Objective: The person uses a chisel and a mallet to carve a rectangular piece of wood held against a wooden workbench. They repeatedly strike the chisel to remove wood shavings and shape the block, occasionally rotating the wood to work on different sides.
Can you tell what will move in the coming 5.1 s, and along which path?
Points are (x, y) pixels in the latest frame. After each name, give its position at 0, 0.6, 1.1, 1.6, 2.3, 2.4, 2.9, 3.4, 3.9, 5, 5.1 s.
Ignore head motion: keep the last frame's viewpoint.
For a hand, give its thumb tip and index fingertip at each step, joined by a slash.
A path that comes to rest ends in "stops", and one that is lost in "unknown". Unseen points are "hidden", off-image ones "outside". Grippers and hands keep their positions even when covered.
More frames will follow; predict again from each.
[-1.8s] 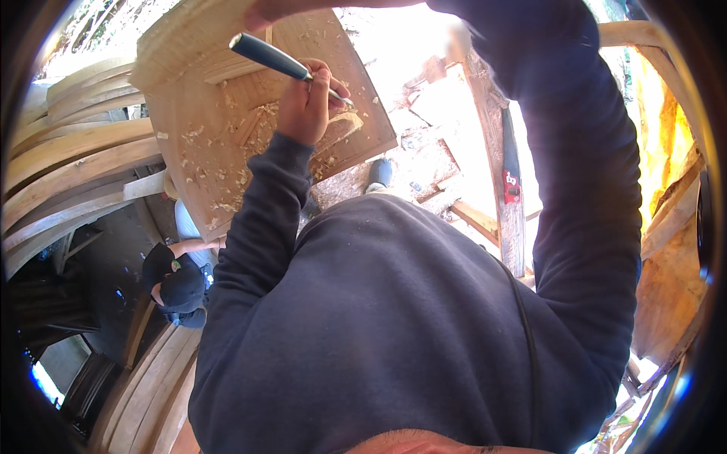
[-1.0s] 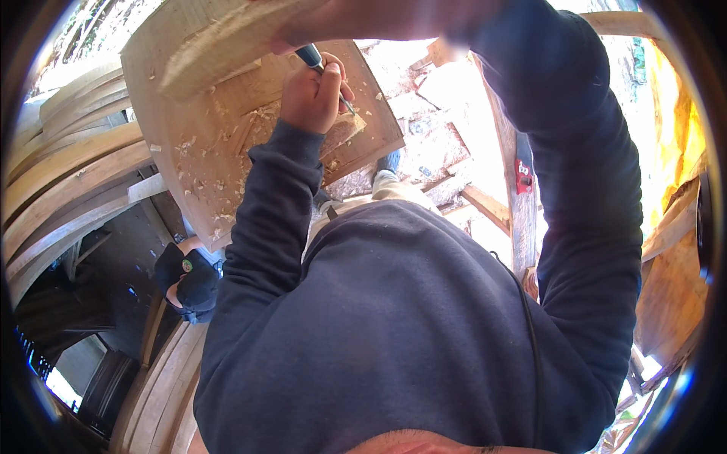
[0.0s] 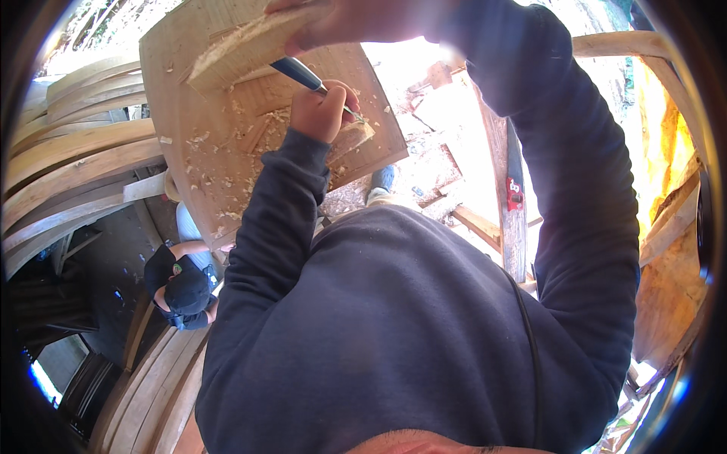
chisel with dark blue handle: (309, 79) (303, 75) (317, 73) (293, 75) (335, 124) (326, 121) (307, 87) (285, 67) (278, 104) (288, 115) (283, 114)
wooden stick mallet: (256, 45) (211, 35) (257, 39) (418, 52) (454, 125) (453, 127) (456, 129) (464, 130) (463, 127) (316, 49) (224, 98)
left hand: (337, 93)/(352, 104) (328, 93)/(342, 104) (343, 90)/(354, 103) (334, 83)/(349, 91) (338, 157)/(308, 141) (330, 151)/(301, 138) (304, 108)/(299, 110) (318, 73)/(318, 65) (324, 99)/(322, 90) (331, 97)/(334, 95) (328, 97)/(332, 95)
right hand: (305, 31)/(300, 13) (255, 19)/(257, 3) (270, 1)/outside (442, 76)/(435, 72) (465, 138)/(451, 139) (464, 141)/(451, 142) (467, 144)/(453, 146) (473, 143)/(461, 142) (473, 139)/(461, 139) (378, 78)/(365, 23) (321, 97)/(294, 33)

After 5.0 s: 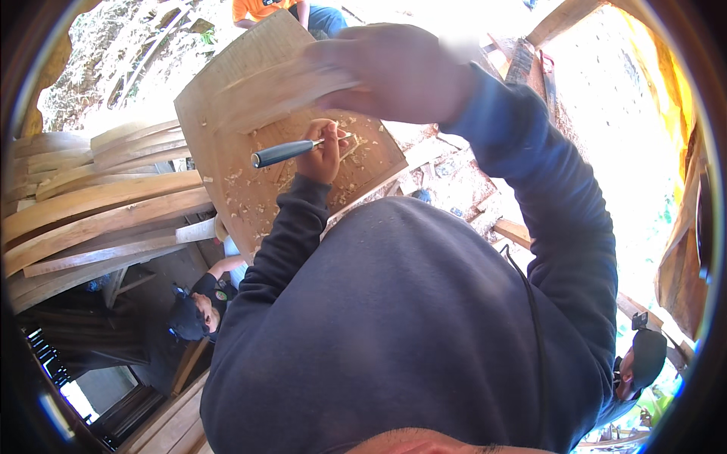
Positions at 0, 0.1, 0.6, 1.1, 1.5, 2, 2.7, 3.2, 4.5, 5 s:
chisel with dark blue handle: (301, 148) (297, 147) (300, 150) (303, 151) (296, 146) (286, 141) (302, 145) (291, 143) (275, 161) (277, 155)
wooden stick mallet: (284, 93) (232, 133) (224, 150) (246, 166) (251, 171) (257, 82) (242, 146) (226, 136) (453, 130) (494, 209)
left hand: (332, 128)/(335, 127) (330, 128)/(334, 126) (329, 130)/(333, 126) (329, 132)/(337, 133) (327, 133)/(332, 139) (316, 130)/(320, 124) (328, 131)/(335, 133) (320, 133)/(327, 131) (311, 147)/(318, 146) (309, 144)/(316, 146)
right hand: (331, 101)/(312, 67) (294, 123)/(267, 87) (273, 153)/(238, 118) (282, 150)/(249, 121) (293, 150)/(255, 125) (301, 96)/(290, 47) (278, 144)/(247, 116) (271, 139)/(243, 99) (463, 142)/(455, 143) (497, 210)/(501, 219)

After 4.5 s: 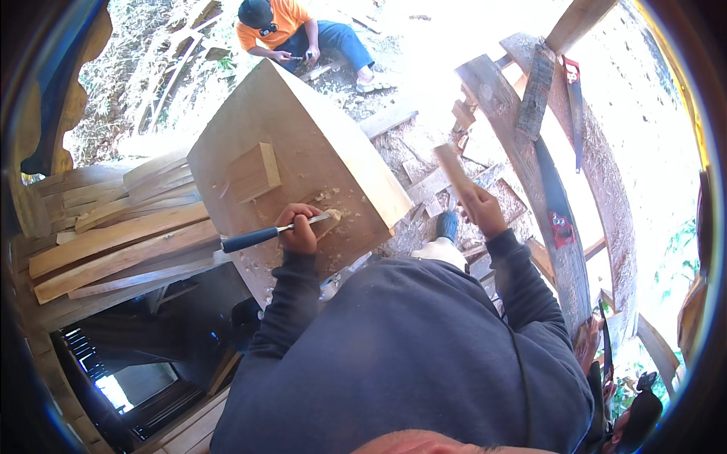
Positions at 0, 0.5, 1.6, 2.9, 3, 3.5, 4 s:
chisel with dark blue handle: (270, 233) (272, 227) (294, 222) (300, 216) (303, 217) (297, 223) hidden
wooden stick mallet: (458, 176) (516, 242) (343, 164) (216, 259) (222, 267) (205, 249) (224, 285)
left hand: (303, 216)/(310, 214) (301, 213)/(309, 213) (314, 206)/(324, 209) (319, 201)/(329, 204) (318, 203)/(328, 204) (317, 206)/(326, 209) (329, 201)/(328, 192)
right hand: (467, 191)/(462, 188) (519, 244)/(523, 252) (371, 187)/(368, 149) (246, 257)/(220, 226) (236, 263)/(216, 224) (236, 253)/(213, 210) (255, 280)/(221, 254)

